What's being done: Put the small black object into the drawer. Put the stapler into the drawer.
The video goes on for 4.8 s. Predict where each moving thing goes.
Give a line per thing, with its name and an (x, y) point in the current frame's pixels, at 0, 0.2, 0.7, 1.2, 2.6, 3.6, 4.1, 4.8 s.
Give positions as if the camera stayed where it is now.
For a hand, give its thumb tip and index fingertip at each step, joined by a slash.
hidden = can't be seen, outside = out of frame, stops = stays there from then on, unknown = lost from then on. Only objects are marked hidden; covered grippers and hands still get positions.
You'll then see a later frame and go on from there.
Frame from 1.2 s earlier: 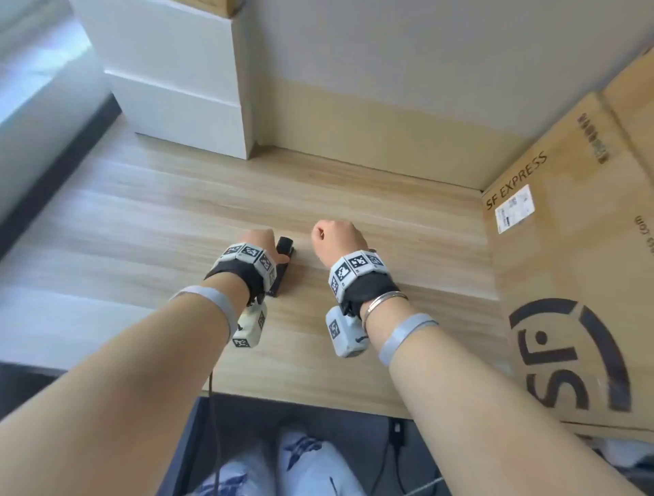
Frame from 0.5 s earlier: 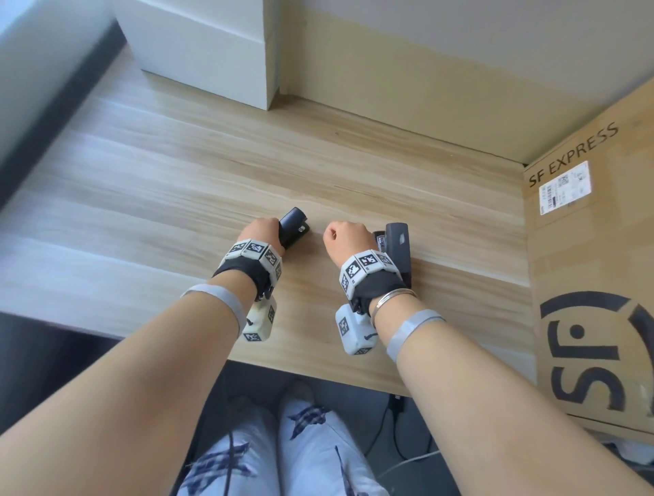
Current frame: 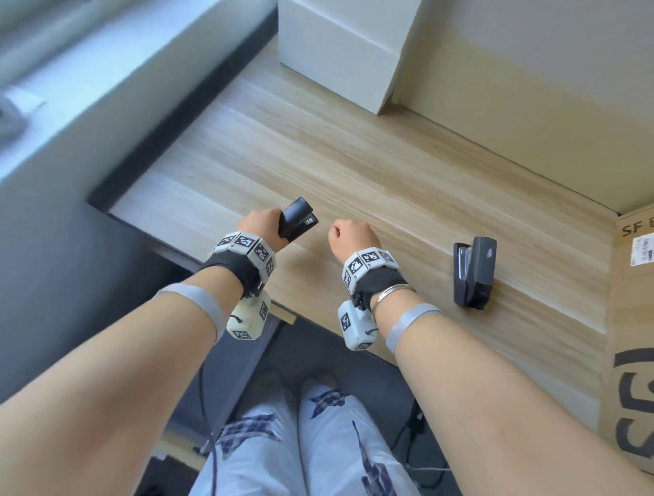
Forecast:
small black stapler: (294, 221) (237, 240) (170, 312) (187, 313) hidden hidden hidden hidden
large dark gray stapler: (475, 273) (475, 273) (475, 273) (475, 273) (475, 273) (474, 262) (417, 256) (196, 317)
left hand: (282, 236)/(278, 226) (225, 258)/(220, 250) (161, 331)/(156, 324) (181, 331)/(177, 320) (294, 284)/(291, 283) (422, 262)/(423, 262) (358, 249)/(364, 248) (160, 313)/(168, 313)
right hand: (338, 230)/(333, 238) (286, 237)/(285, 247) (203, 298)/(205, 303) (222, 314)/(223, 322) (328, 275)/(324, 283) (472, 270)/(490, 267) (413, 261)/(435, 253) (190, 330)/(213, 308)

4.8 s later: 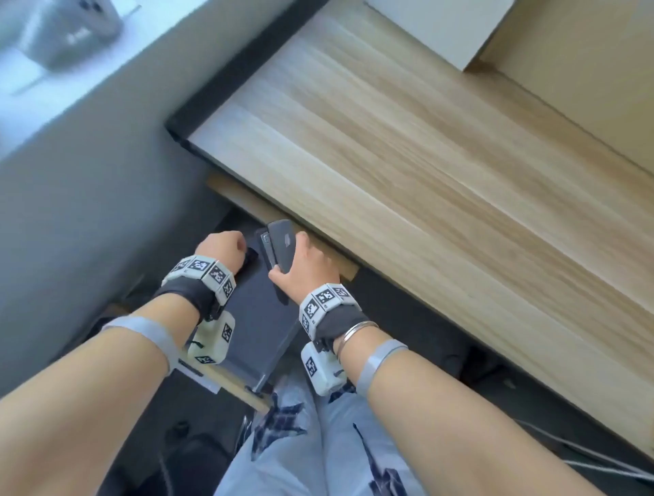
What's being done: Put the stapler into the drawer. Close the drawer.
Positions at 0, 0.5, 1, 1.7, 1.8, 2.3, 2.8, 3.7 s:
large dark gray stapler: (279, 255) (262, 283) (266, 281) (264, 285) (264, 285) (264, 285) (264, 285) hidden
gray drawer with wooden front: (245, 317) (245, 317) (245, 317) (245, 317) (245, 317) (230, 306) (246, 278) (261, 247)
left hand: (237, 248)/(242, 250) (200, 289)/(210, 291) (200, 294)/(209, 294) (173, 329)/(176, 331) (170, 343)/(168, 346) (186, 356)/(174, 364) (215, 318)/(210, 322) (270, 262)/(271, 236)
right hand: (274, 265)/(295, 248) (258, 291)/(276, 282) (257, 290)/(279, 284) (268, 274)/(274, 278) (271, 269)/(273, 277) (281, 261)/(282, 270) (305, 234)/(305, 241) (357, 215)/(354, 221)

